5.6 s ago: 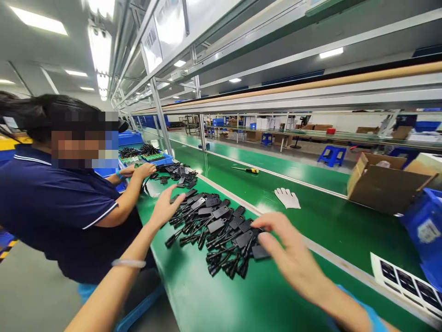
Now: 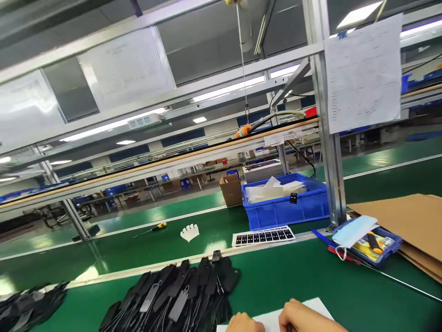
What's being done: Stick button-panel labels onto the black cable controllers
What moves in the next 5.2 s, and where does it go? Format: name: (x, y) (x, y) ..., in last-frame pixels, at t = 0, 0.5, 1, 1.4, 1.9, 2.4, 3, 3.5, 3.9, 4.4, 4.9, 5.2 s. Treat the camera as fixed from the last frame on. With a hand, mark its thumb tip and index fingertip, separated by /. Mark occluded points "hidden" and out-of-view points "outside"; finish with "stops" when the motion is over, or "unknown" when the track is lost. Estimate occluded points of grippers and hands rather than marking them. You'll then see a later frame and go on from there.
white sheet of button-panel labels: (275, 321) (264, 320) (258, 331) outside outside outside outside (257, 328) (255, 325) (260, 319) (265, 316) (262, 314)
right hand: outside (291, 323)/(288, 329) outside outside outside outside (309, 328)/outside (301, 310)/(303, 320) (296, 310)/(299, 321) (298, 301)/(305, 312) (306, 303)/(300, 302) (297, 265)/(300, 275)

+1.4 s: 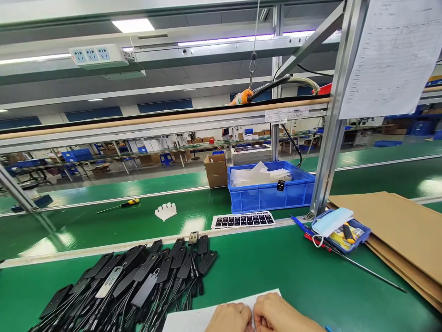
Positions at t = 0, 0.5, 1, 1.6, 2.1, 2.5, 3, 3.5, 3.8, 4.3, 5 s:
white sheet of button-panel labels: (224, 318) (224, 319) (222, 321) (226, 321) (231, 316) (229, 313) (234, 308) (241, 305) (239, 308) (247, 315) (247, 315)
black button-panel label: hidden hidden hidden hidden hidden hidden hidden hidden (288, 281) (304, 238) (288, 252)
left hand: (248, 327)/(248, 322) (246, 329)/(249, 324) (254, 326)/(252, 318) (255, 323)/(253, 317) (244, 322)/(248, 324) (234, 327)/(237, 327) (217, 327)/(220, 325) (208, 331)/(209, 312) (193, 326)/(188, 288) (202, 310)/(200, 292) (198, 242)/(201, 239)
right hand: (266, 328)/outside (271, 327)/outside (274, 319)/(271, 328) (280, 311)/(278, 319) (275, 295)/(276, 305) (270, 295)/(272, 305) (273, 287)/(279, 297) (282, 289)/(276, 288) (280, 256)/(280, 264) (309, 229)/(305, 228) (295, 241)/(291, 240)

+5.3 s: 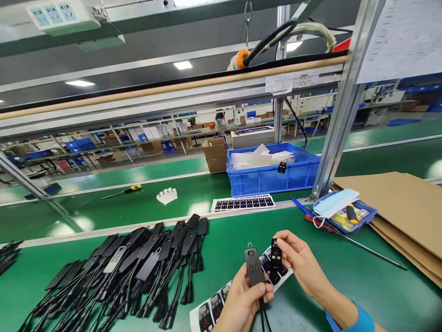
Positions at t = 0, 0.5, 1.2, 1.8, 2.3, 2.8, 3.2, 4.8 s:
black cable controller: (254, 267) (266, 278) (268, 281) (269, 281) (266, 280) (257, 273) (259, 265) hidden
black button-panel label: (276, 255) (270, 277) (269, 280) (270, 280) (267, 279) (257, 272) (260, 265) hidden
left hand: (268, 279)/(260, 263) (275, 301)/(267, 270) (274, 297)/(265, 269) (275, 297)/(264, 271) (266, 284)/(265, 269) (255, 269)/(253, 260) (252, 271)/(251, 255) unknown
right hand: (277, 239)/(274, 241) (266, 259)/(262, 258) (265, 264)/(259, 260) (266, 263)/(261, 255) (263, 265)/(258, 252) (261, 271)/(252, 248) (264, 272)/(257, 240) unknown

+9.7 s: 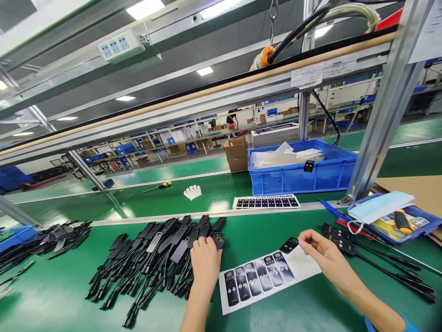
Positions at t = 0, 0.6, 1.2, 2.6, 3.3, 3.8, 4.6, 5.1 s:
black cable controller: (216, 242) (274, 265) (288, 275) (279, 268) (319, 246) (334, 248) stops
black cable controller: hidden hidden hidden hidden hidden hidden (229, 234) (278, 268)
black button-panel label: (289, 245) (291, 263) (289, 274) (279, 268) (313, 255) (334, 247) stops
black button-panel label: (283, 267) (283, 267) (283, 267) (283, 267) (283, 267) (289, 267) (290, 250) (289, 267)
left hand: (214, 247)/(211, 244) (285, 278)/(277, 262) (299, 301)/(288, 272) (275, 265)/(277, 261) (288, 300)/(295, 284) (280, 300)/(293, 284) (229, 241)/(224, 225) (289, 287)/(278, 265)
right hand: (299, 239)/(300, 246) (292, 247)/(297, 255) (286, 261)/(290, 263) (281, 278)/(272, 247) (329, 251)/(310, 234) (288, 252)/(287, 258) (299, 243)/(300, 250) (288, 253)/(292, 259)

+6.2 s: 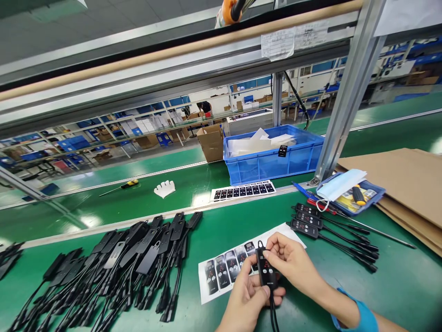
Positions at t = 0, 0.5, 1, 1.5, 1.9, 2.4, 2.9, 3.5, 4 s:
black cable controller: (265, 267) (258, 263) (255, 263) (292, 227) (298, 234) stops
black cable controller: hidden hidden hidden hidden hidden (189, 222) (223, 241) (261, 264) (265, 266)
black button-panel label: (267, 266) (258, 262) (255, 261) (281, 245) (298, 233) stops
black button-panel label: (252, 255) (252, 255) (252, 255) (252, 255) (256, 257) (262, 240) (270, 241) (266, 262) (266, 265)
left hand: (272, 285)/(261, 259) (253, 262)/(257, 253) (256, 262)/(254, 250) (251, 279)/(262, 275) (244, 278)/(256, 280) (195, 223)/(194, 209) (237, 241)/(226, 233) (272, 285)/(258, 256) (270, 282)/(261, 260)
right hand: (262, 252)/(268, 253) (258, 282)/(250, 249) (260, 262)/(249, 242) (298, 234)/(283, 220) (259, 251)/(251, 248) (273, 231)/(271, 235) (277, 233)/(276, 232) (264, 246)/(265, 248) (263, 252)/(264, 253)

